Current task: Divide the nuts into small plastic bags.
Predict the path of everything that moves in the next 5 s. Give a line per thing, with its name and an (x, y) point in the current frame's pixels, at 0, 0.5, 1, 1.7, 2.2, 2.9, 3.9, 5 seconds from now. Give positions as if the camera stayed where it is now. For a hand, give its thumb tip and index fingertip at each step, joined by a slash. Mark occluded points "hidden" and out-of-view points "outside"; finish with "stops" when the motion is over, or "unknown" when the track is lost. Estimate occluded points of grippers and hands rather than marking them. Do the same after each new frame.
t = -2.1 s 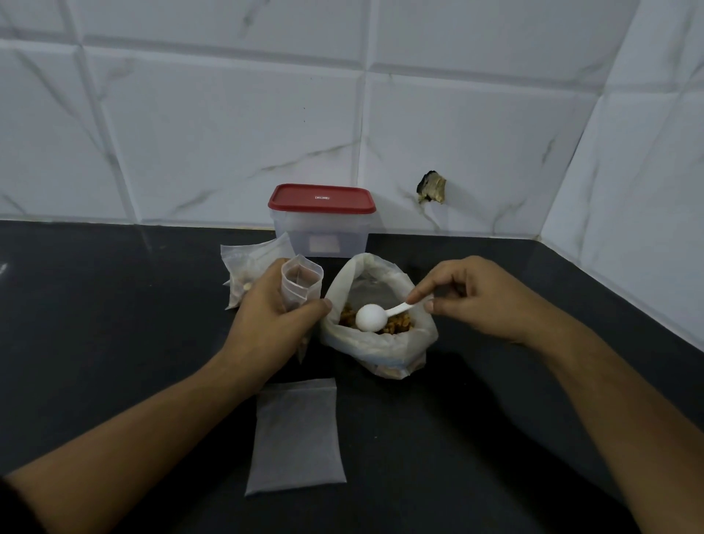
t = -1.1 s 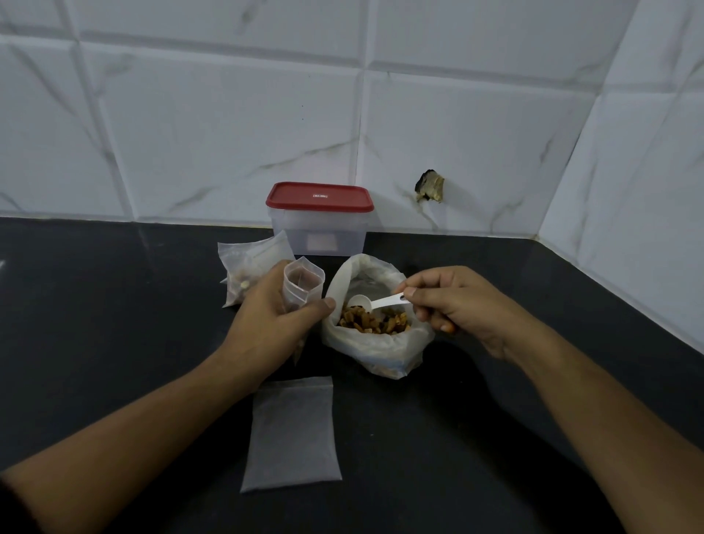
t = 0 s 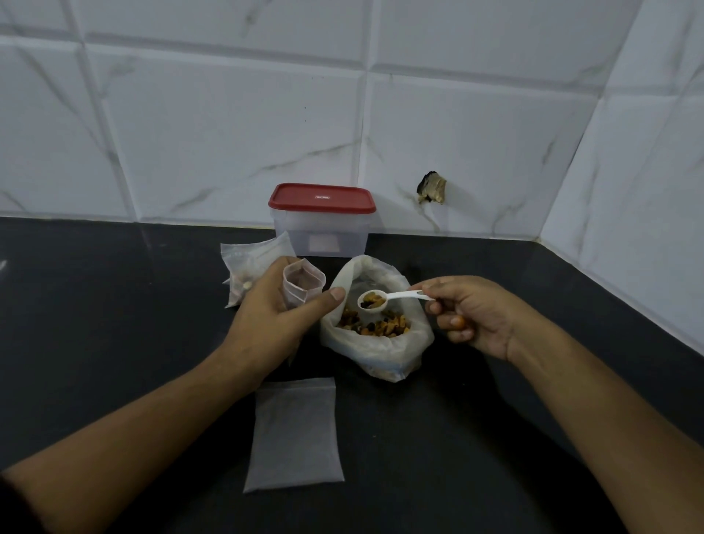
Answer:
white plastic measuring spoon: (389, 297) (388, 287) (336, 285) (332, 291) (399, 268) (412, 294) (386, 302) (401, 307)
left hand: (338, 290)/(321, 272) (341, 298)/(326, 275) (343, 307)/(329, 282) (346, 304)/(329, 281) (343, 302)/(327, 276) (337, 306)/(326, 278) stops
right hand: (423, 296)/(406, 299) (424, 285)/(407, 285) (379, 281)/(360, 277) (373, 288)/(354, 282) (423, 267)/(411, 269) (409, 281)/(400, 285) (403, 282)/(395, 287) (430, 308)/(413, 304)

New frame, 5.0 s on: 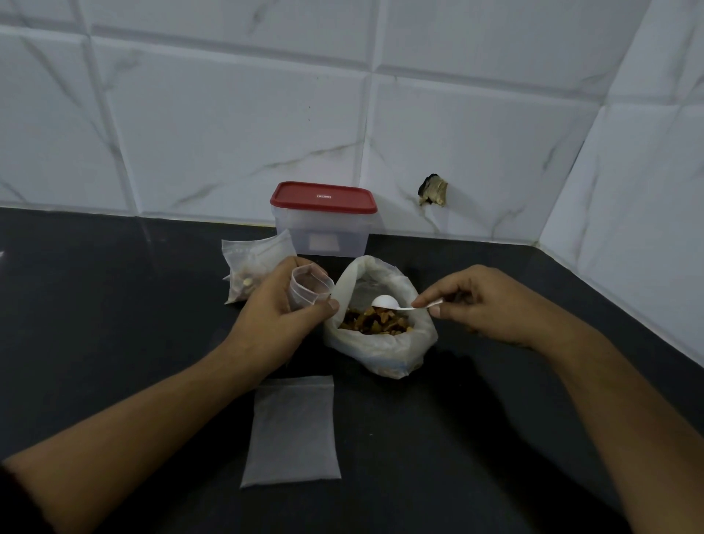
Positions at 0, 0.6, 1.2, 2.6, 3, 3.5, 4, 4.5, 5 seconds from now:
white plastic measuring spoon: (400, 307) (384, 309) (393, 302) (326, 295) (329, 294) (344, 283) (343, 291) (394, 297) (387, 310)
left hand: (334, 301)/(326, 275) (333, 301)/(326, 275) (335, 302)/(326, 275) (343, 309)/(333, 285) (343, 310)/(333, 284) (343, 306)/(333, 275) (341, 308)/(332, 280) (340, 303)/(330, 276) (341, 314)/(332, 276)
right hand: (429, 309)/(412, 305) (416, 298)/(400, 302) (428, 301)/(408, 304) (370, 299)/(353, 288) (372, 299)/(354, 289) (385, 283)/(370, 275) (386, 285)/(371, 279) (416, 288)/(404, 289) (407, 315)/(396, 308)

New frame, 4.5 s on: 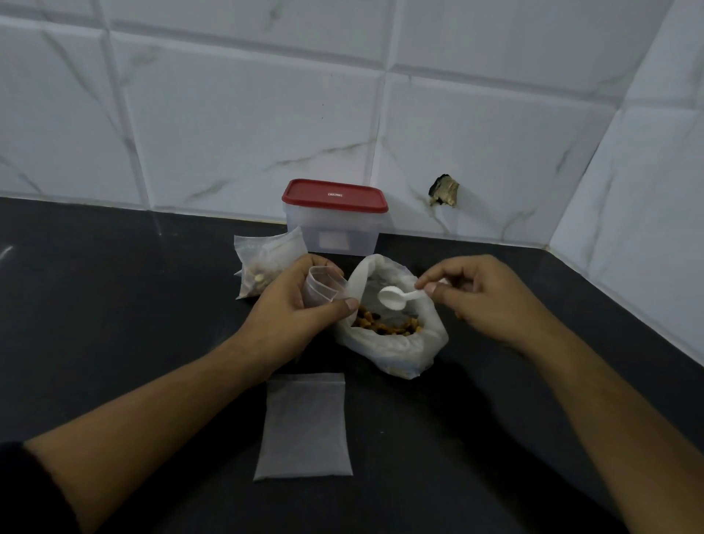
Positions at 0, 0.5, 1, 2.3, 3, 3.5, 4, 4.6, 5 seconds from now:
white plastic measuring spoon: (406, 296) (398, 308) (380, 306) stops
small clear zip bag: (323, 293) (324, 297) (307, 307) (282, 279) (313, 246) (323, 245) (324, 256) stops
left hand: (352, 301)/(342, 273) (354, 311)/(344, 274) (315, 270)/(322, 277) (260, 206)/(271, 218) (314, 264)/(321, 248) (326, 267)/(329, 256) (306, 242)/(312, 244) (298, 234)/(297, 236) (304, 239)/(308, 235)
right hand: (427, 288)/(416, 288) (418, 315)/(407, 308) (371, 264)/(376, 250) (293, 271)/(293, 276) (323, 232)/(325, 243) (337, 240)/(336, 237) (347, 236)/(343, 236) stops

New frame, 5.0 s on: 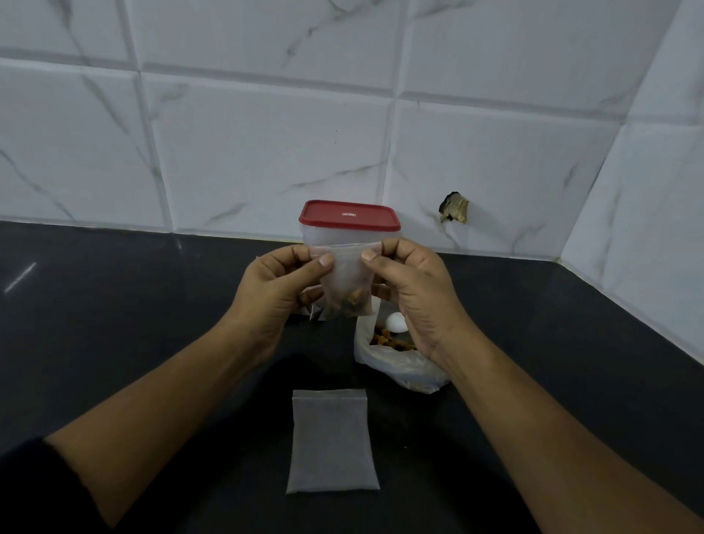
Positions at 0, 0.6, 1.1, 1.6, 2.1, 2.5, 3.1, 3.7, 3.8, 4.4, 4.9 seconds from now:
small clear zip bag: (347, 279) (336, 281) (336, 287) (350, 276) (347, 281) (340, 274) (320, 280) (335, 278) (336, 277) (291, 287) (282, 294)
left hand: (326, 261)/(329, 256) (327, 262)/(332, 254) (332, 266)/(338, 263) (328, 261)/(326, 264) (327, 261)/(320, 270) (318, 250)/(322, 257) (324, 258)/(325, 251) (308, 247)/(308, 255) (304, 243)/(313, 251) (283, 279)/(283, 269) (279, 276)/(259, 239)
right hand: (366, 256)/(364, 256) (359, 258)/(354, 260) (353, 262)/(347, 261) (363, 256)/(359, 255) (357, 263)/(363, 258) (362, 256)/(366, 252) (352, 260)/(346, 259) (365, 254)/(358, 256) (367, 254)/(362, 254) (312, 363)/(307, 337) (319, 404)/(322, 390)

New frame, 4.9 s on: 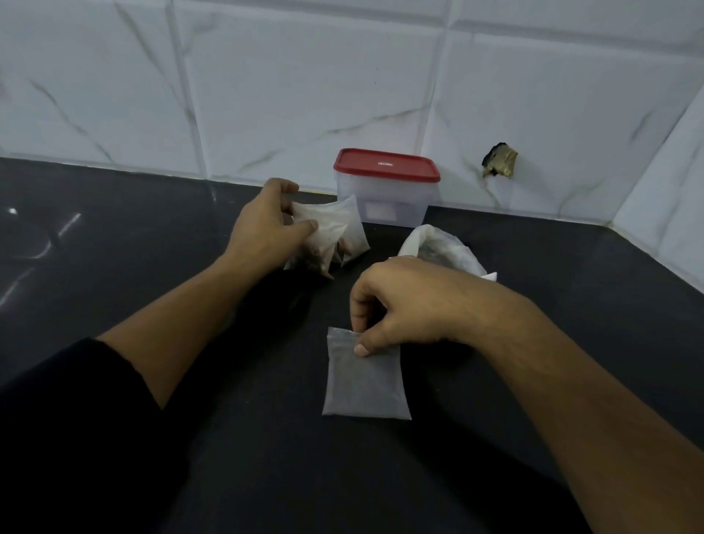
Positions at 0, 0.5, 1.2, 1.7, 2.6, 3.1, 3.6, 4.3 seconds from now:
small clear zip bag: (318, 238) (306, 206) stops
small clear zip bag: (365, 375) (365, 259) (380, 224) (389, 223) (378, 218) (375, 237) (371, 235) (392, 256)
left hand: (314, 221)/(295, 183) (336, 177)/(328, 162) (380, 215)/(381, 229) (372, 220)/(372, 235) (378, 248)/(386, 176) (394, 254)/(390, 202) (402, 248)/(386, 227) (427, 270)/(401, 245)
right hand: (353, 345)/(355, 332) (391, 242)/(396, 242) (389, 224)/(392, 215) (405, 219)/(415, 213) (396, 213)/(390, 218) (368, 232)/(361, 207) (370, 225)/(379, 250) (473, 275)/(471, 267)

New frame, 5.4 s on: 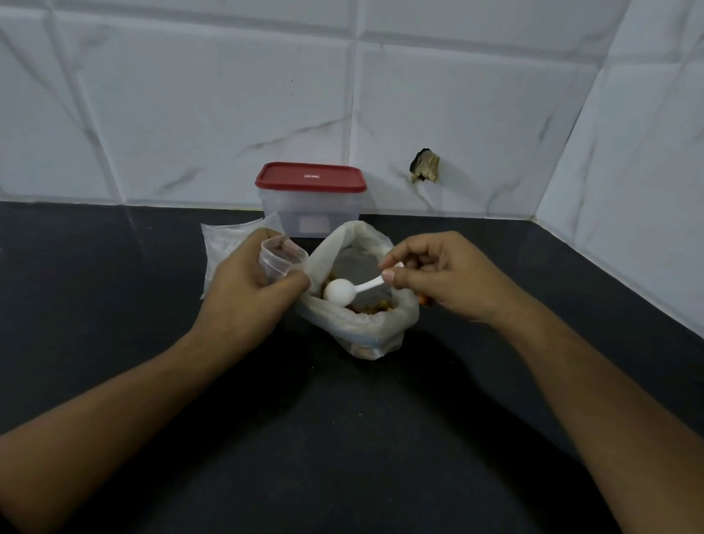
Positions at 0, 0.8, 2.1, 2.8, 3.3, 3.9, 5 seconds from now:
white plastic measuring spoon: (357, 287) (375, 302) (379, 310) (370, 285) (369, 283) (362, 280) (367, 275)
left hand: (304, 275)/(299, 251) (306, 275)/(299, 247) (308, 275)/(302, 247) (311, 273)/(298, 249) (318, 273)/(302, 247) (319, 276)/(303, 250) (328, 278)/(310, 249)
right hand: (382, 280)/(378, 278) (398, 287)/(391, 283) (391, 301)/(382, 300) (397, 273)/(389, 268) (399, 277)/(385, 270) (387, 275)/(375, 269) (395, 269)/(381, 273)

